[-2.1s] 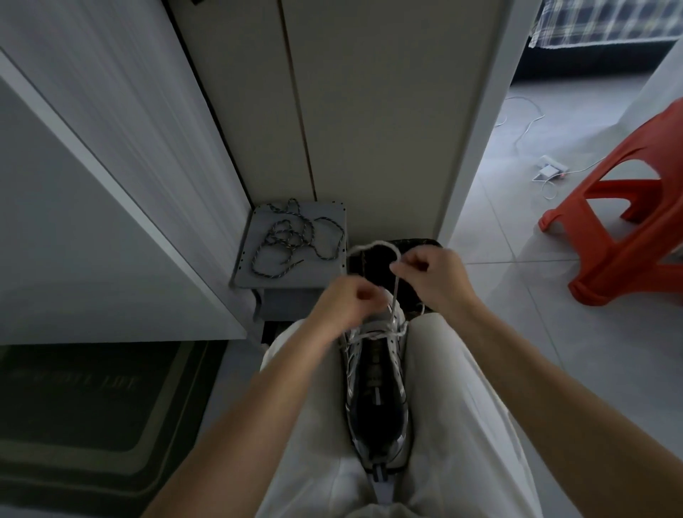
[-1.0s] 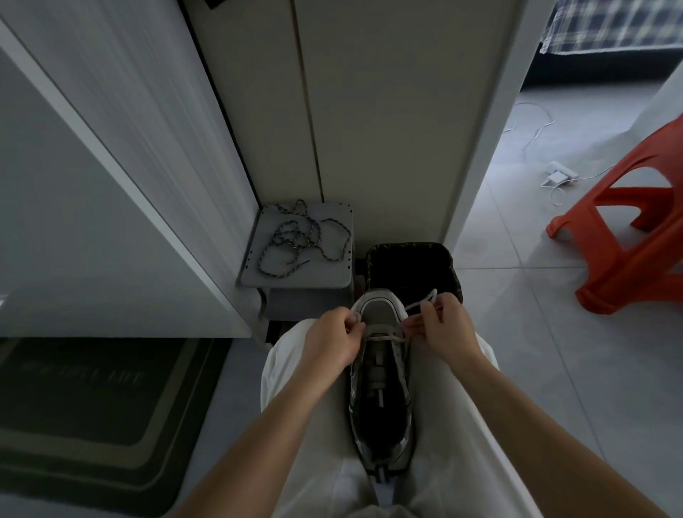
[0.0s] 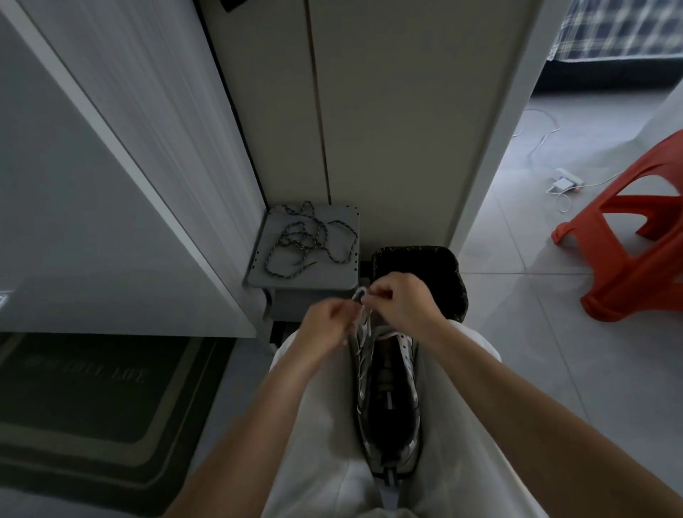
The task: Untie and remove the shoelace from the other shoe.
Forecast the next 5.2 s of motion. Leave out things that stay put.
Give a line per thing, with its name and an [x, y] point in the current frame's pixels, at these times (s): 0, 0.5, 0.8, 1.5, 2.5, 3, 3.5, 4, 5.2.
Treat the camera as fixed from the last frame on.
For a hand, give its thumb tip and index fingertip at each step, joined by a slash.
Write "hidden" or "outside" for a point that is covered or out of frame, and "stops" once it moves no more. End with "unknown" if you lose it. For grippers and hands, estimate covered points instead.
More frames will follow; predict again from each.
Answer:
white shoelace: [361, 296] [340, 283] [334, 269] [373, 328] [325, 283] [357, 253] [355, 207] [358, 238] [406, 289]
left hand: [355, 304]/[363, 311] [327, 254]/[333, 254] [310, 222]/[317, 219] [364, 322]/[357, 325] [294, 253]/[306, 260] [328, 261]/[334, 265] [327, 151]/[341, 156] [283, 179]/[285, 182] [410, 260]/[391, 272]
right hand: [363, 296]/[369, 303] [375, 320]/[370, 323] [368, 334]/[365, 332] [386, 325]/[395, 328] [359, 326]/[361, 326] [380, 292]/[380, 290] [355, 243]/[354, 254] [425, 234]/[427, 250] [447, 246]/[454, 256]

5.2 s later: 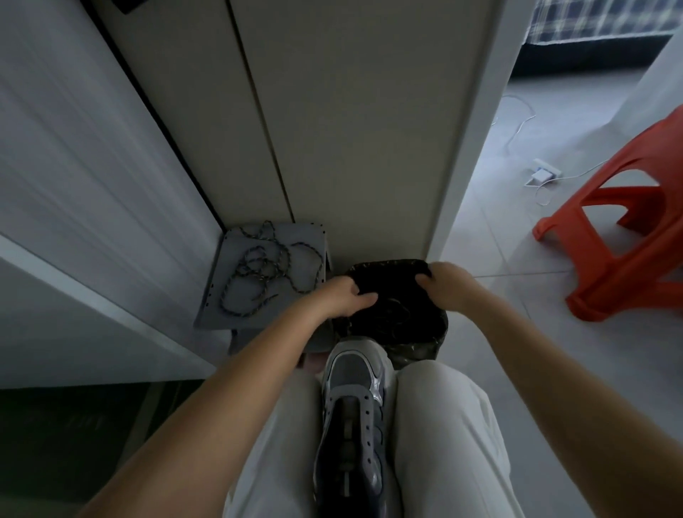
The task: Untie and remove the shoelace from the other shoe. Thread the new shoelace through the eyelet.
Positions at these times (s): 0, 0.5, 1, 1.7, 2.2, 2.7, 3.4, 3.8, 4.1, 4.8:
gray sneaker: [354, 433] [356, 445] [353, 447] [354, 441] [356, 444] [333, 471] [361, 425] [359, 423] [363, 438] [361, 452]
dark speckled shoelace: [250, 278] [250, 278] [250, 278] [250, 278] [250, 278] [250, 278] [250, 278] [250, 278] [250, 272] [277, 306]
left hand: [379, 294]/[359, 307] [381, 335]/[361, 350] [354, 441]/[325, 433] [329, 415]/[315, 435] [322, 421]/[324, 389] [309, 452]/[314, 432] [339, 419]/[336, 380] [284, 303]/[274, 300] [259, 310]/[253, 305] [320, 292]/[320, 294]
right hand: [419, 274]/[429, 283] [341, 499]/[368, 389] [376, 461]/[377, 393] [368, 460]/[359, 420] [381, 405]/[382, 413] [340, 459]/[356, 449] [371, 420]/[368, 420] [378, 436]/[377, 431] [379, 419]/[383, 425] [318, 308]/[316, 304]

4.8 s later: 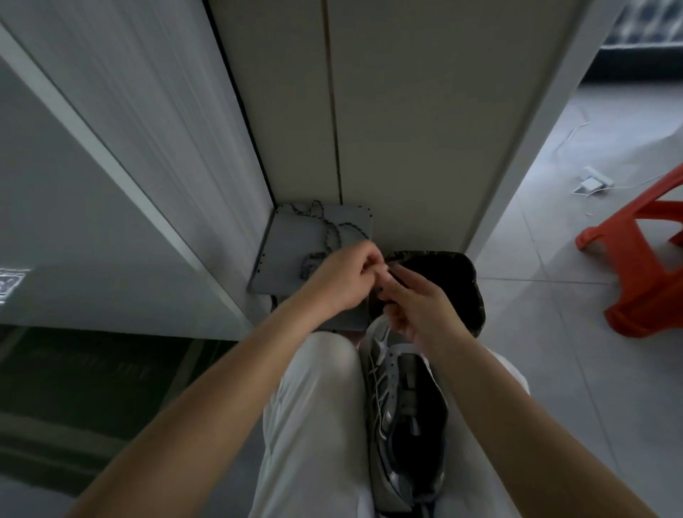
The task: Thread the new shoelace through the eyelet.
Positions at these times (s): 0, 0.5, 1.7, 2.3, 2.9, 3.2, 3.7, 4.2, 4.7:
gray sneaker: [404, 414] [404, 414] [411, 427] [405, 436] [408, 438] [415, 438] [416, 439] [422, 444] [409, 443]
dark speckled shoelace: [347, 267] [446, 253] [423, 363] [460, 380] [436, 381] [429, 378] [430, 371] [423, 370] [427, 387]
left hand: [381, 262]/[380, 265] [297, 273]/[297, 284] [425, 403]/[396, 402] [383, 424]/[375, 426] [406, 387]/[406, 380] [413, 388]/[415, 372] [414, 378]/[416, 374] [413, 368]/[411, 371] [411, 381]/[405, 390]
right hand: [381, 275]/[377, 273] outside [426, 376]/[453, 395] [426, 419]/[459, 443] [442, 377]/[430, 372] [434, 368]/[431, 370] [420, 365]/[418, 368] [425, 361]/[423, 367] [405, 447]/[427, 389]

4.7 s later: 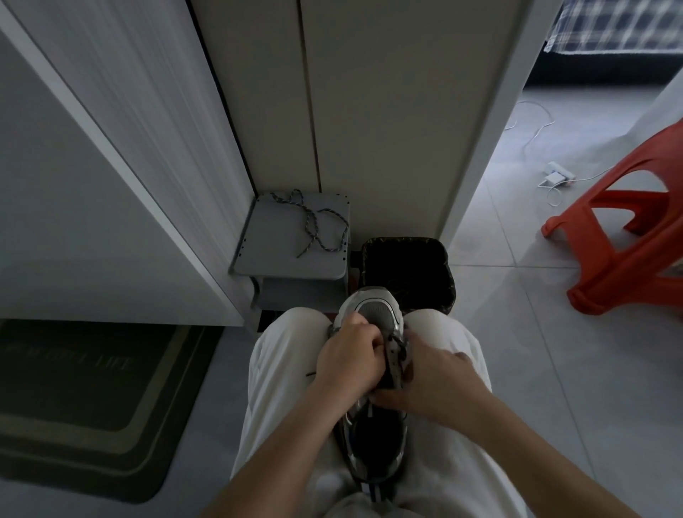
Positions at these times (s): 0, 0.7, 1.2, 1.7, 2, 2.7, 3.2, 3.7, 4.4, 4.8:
dark speckled shoelace: [395, 342] [368, 336] [350, 339] [328, 321] [334, 306] [383, 271] [367, 296] [375, 302] [415, 336] [410, 343]
left hand: [381, 339]/[377, 348] [357, 321]/[338, 329] [356, 327]/[342, 335] [311, 259]/[316, 254] [289, 185]/[291, 184] [378, 309]/[362, 311] [322, 292]/[300, 271] [346, 288]/[333, 305] [400, 394]/[382, 393] [410, 431]/[381, 378]
right hand: [374, 391]/[395, 345] [385, 362]/[382, 350] [387, 359]/[383, 357] [396, 348]/[392, 332] [393, 302]/[385, 306] [405, 273]/[396, 264] [374, 306]/[378, 319] [394, 305]/[403, 307] [382, 354]/[410, 307] [391, 379]/[422, 362]

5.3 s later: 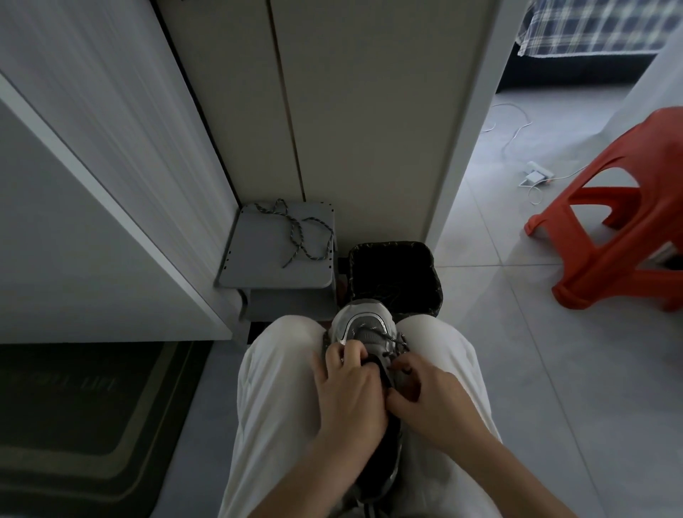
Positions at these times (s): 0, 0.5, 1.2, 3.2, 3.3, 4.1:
gray sneaker: [382, 397] [365, 392] [367, 403] hidden hidden [359, 404]
dark speckled shoelace: [395, 345] [376, 335] [368, 417] hidden hidden [323, 382]
left hand: [379, 382]/[376, 377] [398, 455]/[376, 468] [358, 348]/[337, 344] unknown
right hand: [384, 391]/[390, 373] [378, 386]/[369, 376] [382, 501]/[352, 478] unknown

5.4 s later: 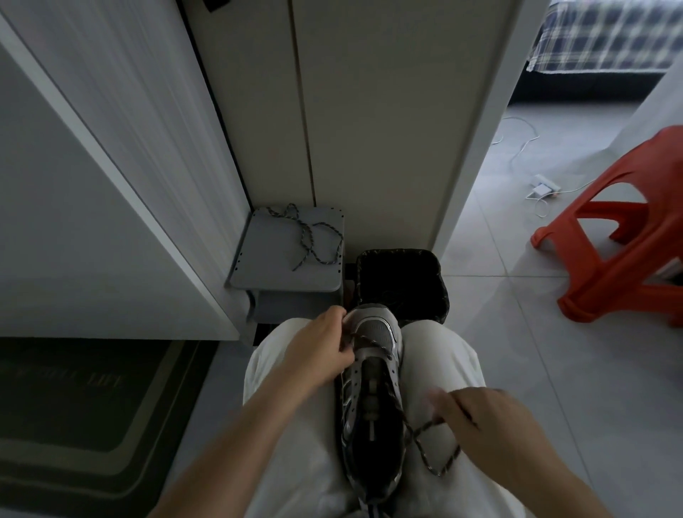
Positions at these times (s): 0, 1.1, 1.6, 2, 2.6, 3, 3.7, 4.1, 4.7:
dark speckled shoelace: [416, 436] [366, 337] [370, 353] [403, 422] [461, 421] [462, 417] [396, 449] [403, 457] [398, 457]
left hand: [355, 342]/[350, 321] [223, 187]/[229, 163] [343, 331]/[343, 329] [346, 345]/[354, 345] [361, 344]/[360, 348] [370, 357]/[355, 350] [354, 332]/[356, 328] [375, 413]/[371, 409] [387, 456]/[398, 467]
right hand: [430, 386]/[443, 416] [384, 283]/[377, 280] [372, 374]/[368, 356] [366, 340]/[364, 342] [359, 371]/[357, 366] [363, 371]/[364, 366] [394, 405]/[403, 419] [377, 349]/[384, 348] [375, 349]/[381, 347]

